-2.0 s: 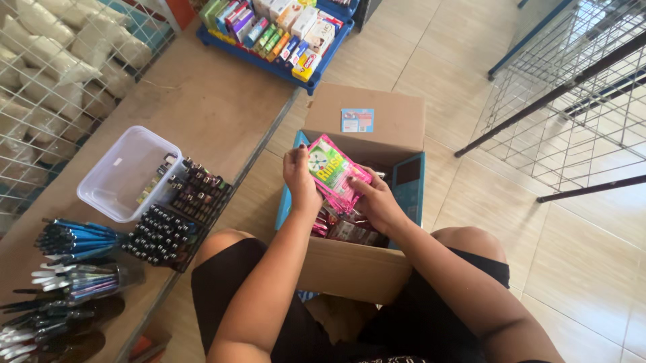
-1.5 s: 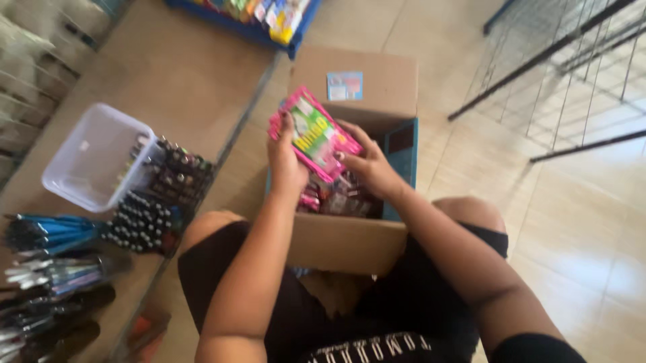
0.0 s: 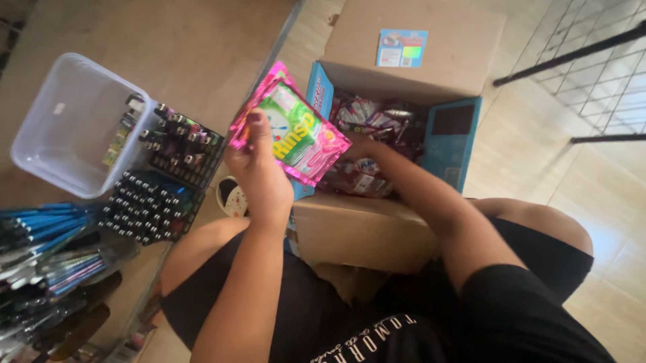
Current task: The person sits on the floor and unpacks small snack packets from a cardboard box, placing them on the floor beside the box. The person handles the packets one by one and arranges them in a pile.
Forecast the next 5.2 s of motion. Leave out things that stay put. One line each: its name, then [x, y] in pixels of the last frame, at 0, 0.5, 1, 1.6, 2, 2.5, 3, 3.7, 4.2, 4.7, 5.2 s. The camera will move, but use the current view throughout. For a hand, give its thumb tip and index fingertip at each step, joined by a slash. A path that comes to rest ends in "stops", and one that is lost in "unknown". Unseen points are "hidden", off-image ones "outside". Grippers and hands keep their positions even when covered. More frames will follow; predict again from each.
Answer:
bunch of pink and green Rinso sachets: [290, 126] [334, 144] [366, 140] [373, 144] [355, 135] [368, 152] [347, 144] [264, 3] outside outside outside
bunch of pink and yellow Rinso sachets: hidden [400, 144] [442, 128] [433, 141] [425, 119] [380, 170] [362, 174] stops
left hand: [259, 115]/[273, 119] [293, 104]/[304, 101] [331, 97]/[340, 94] [344, 102]/[350, 100] [309, 99]/[318, 92] [341, 106]/[349, 106] [299, 108]/[311, 96] [248, 107]/[229, 83] [252, 105]/[243, 83] [256, 101]/[251, 80] [271, 105]/[269, 83]
right hand: [339, 163]/[338, 150] [433, 138]/[408, 124] [499, 135]/[453, 122] [503, 157]/[453, 131] [463, 140]/[441, 124] [408, 136]/[404, 128] [411, 140]/[357, 128] [277, 4]/outside [254, 5]/outside [253, 14]/outside [275, 66]/[275, 6]

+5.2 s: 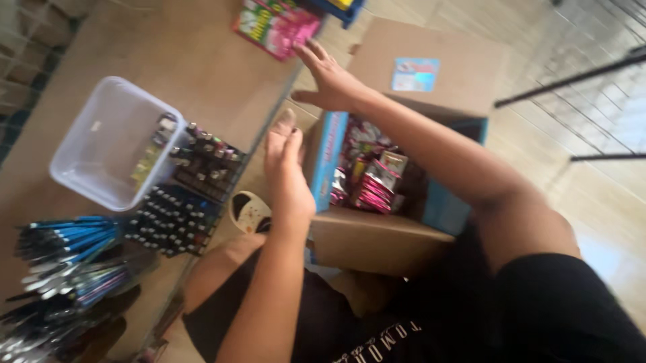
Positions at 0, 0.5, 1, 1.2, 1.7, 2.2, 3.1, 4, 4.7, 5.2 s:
bunch of pink and green Rinso sachets: [338, 187] [338, 187] [338, 187] [338, 187] [338, 187] [338, 187] [323, 166] [406, 161] [421, 159] [434, 157]
left hand: [296, 134]/[292, 113] [351, 151]/[353, 139] [379, 228]/[372, 209] [380, 233]/[372, 211] [341, 180]/[315, 163] [325, 167]/[301, 158] [330, 163]/[315, 155] [389, 154]/[378, 153] [408, 160]/[404, 133] [401, 153]/[406, 131]
right hand: [294, 95]/[295, 43] [403, 151]/[390, 138] [393, 164]/[383, 154] [380, 150]/[375, 140] [359, 146]/[361, 142] [346, 140]/[348, 128] [328, 183]/[317, 165] [395, 163]/[389, 141] [433, 171]/[461, 127] [499, 167]/[505, 162]

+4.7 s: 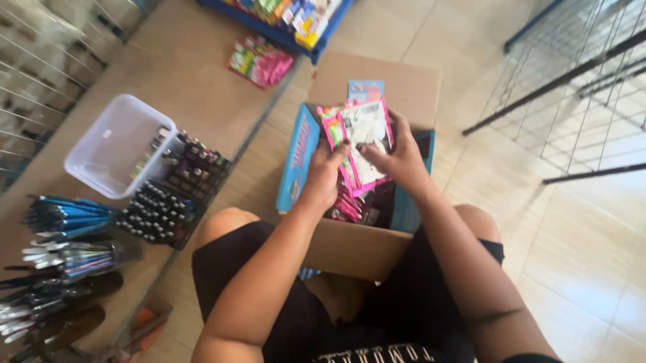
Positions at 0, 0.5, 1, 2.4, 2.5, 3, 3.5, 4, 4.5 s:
bunch of pink and green Rinso sachets: [357, 144] [363, 139] [361, 143] [329, 132] [310, 115] [241, 80] [249, 76] stops
left hand: [346, 145]/[345, 126] [340, 139]/[347, 126] [349, 136]/[352, 122] [316, 128]/[321, 122] [297, 110]/[302, 106] [232, 79]/[228, 82] [254, 82]/[226, 79] [254, 87]/[224, 80] [231, 31]/[218, 30]
right hand: [364, 150]/[383, 117] [403, 138]/[401, 129] [395, 153]/[374, 126] [344, 164]/[341, 141] [346, 165]/[340, 142] [357, 164]/[353, 145] [350, 156]/[347, 140] [367, 146]/[364, 130] [376, 142]/[380, 129]

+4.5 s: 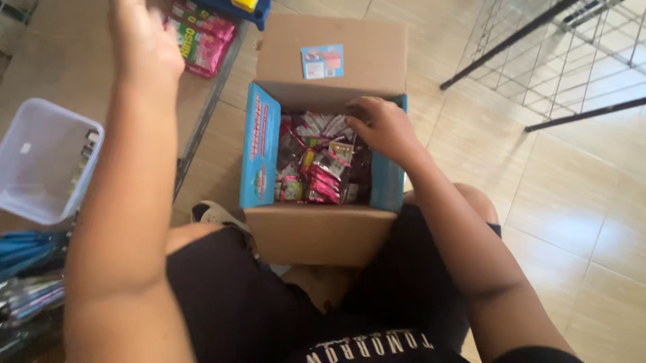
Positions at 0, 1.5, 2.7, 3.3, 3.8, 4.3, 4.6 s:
bunch of pink and yellow Rinso sachets: [325, 178] [341, 142] [330, 155] [320, 125] [324, 152] [320, 171] [306, 139]
left hand: outside [326, 147]/[320, 135] [320, 135]/[316, 128] [275, 126]/[298, 118] [319, 143]/[300, 124] [310, 147]/[277, 115] [282, 140]/[273, 128]
right hand: [349, 123]/[352, 106] [351, 141]/[339, 108] [337, 146]/[351, 99] [343, 129]/[335, 116] [343, 166]/[347, 115] [332, 165]/[326, 141] [318, 153]/[312, 129]

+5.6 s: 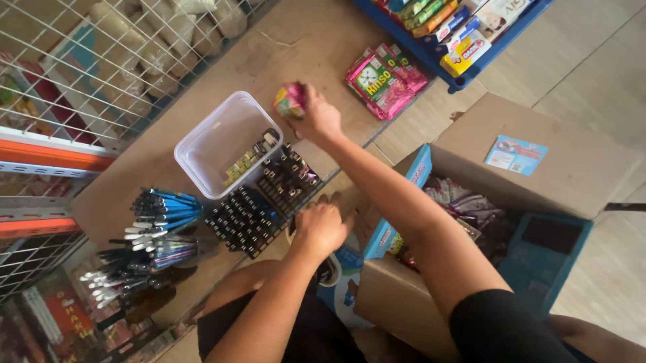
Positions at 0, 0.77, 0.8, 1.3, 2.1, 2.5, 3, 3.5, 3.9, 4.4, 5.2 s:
bunch of pink and yellow Rinso sachets: [291, 102] [290, 113] [291, 113] [294, 119] stops
pink and yellow Rinso sachet: hidden hidden hidden hidden [434, 210] [457, 219] [458, 227] [342, 113] [308, 101] [312, 112] [312, 112]
left hand: [355, 215]/[335, 192] [364, 217]/[342, 201] [364, 217]/[342, 201] [393, 221]/[373, 199] [426, 235]/[409, 211] [439, 230]/[417, 211] [434, 200]/[429, 197] [373, 199]/[347, 167] [369, 212]/[347, 180] [387, 229]/[368, 197] [422, 249]/[408, 218]
right hand: [284, 118]/[303, 83] [319, 129]/[303, 93] [320, 128]/[305, 92] [420, 188]/[401, 155] [412, 233]/[413, 220] [462, 229]/[463, 220] [478, 238]/[467, 219] [349, 121]/[352, 111] [326, 121]/[320, 103] [402, 178]/[398, 173] [426, 243]/[424, 231]

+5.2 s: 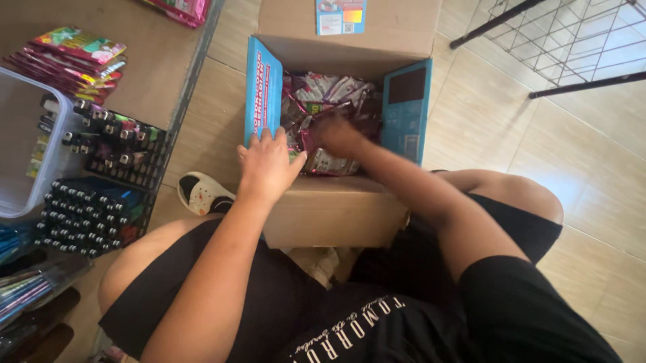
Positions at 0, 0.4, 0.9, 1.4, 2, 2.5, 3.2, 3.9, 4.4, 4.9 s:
strip of pink and yellow sachets with silver backs: hidden [324, 132] [363, 140] [403, 102] [367, 65] [382, 70] [435, 60] [362, 117] [358, 112] [365, 142]
left hand: [303, 157]/[278, 133] [310, 154]/[285, 138] [356, 157]/[348, 117] [378, 139]/[371, 112] [346, 95]/[349, 90] [359, 98]/[357, 92] [390, 138]/[384, 124] [326, 98]/[347, 82] [352, 117]/[344, 91] [349, 120]/[348, 83]
right hand: [324, 149]/[318, 139] [329, 145]/[328, 139] [390, 131]/[385, 124] [431, 75]/[435, 69] [394, 90]/[396, 78] [403, 84]/[406, 55] [461, 66]/[473, 45] [398, 111]/[384, 111] [377, 104]/[376, 101] [376, 113]/[367, 95]

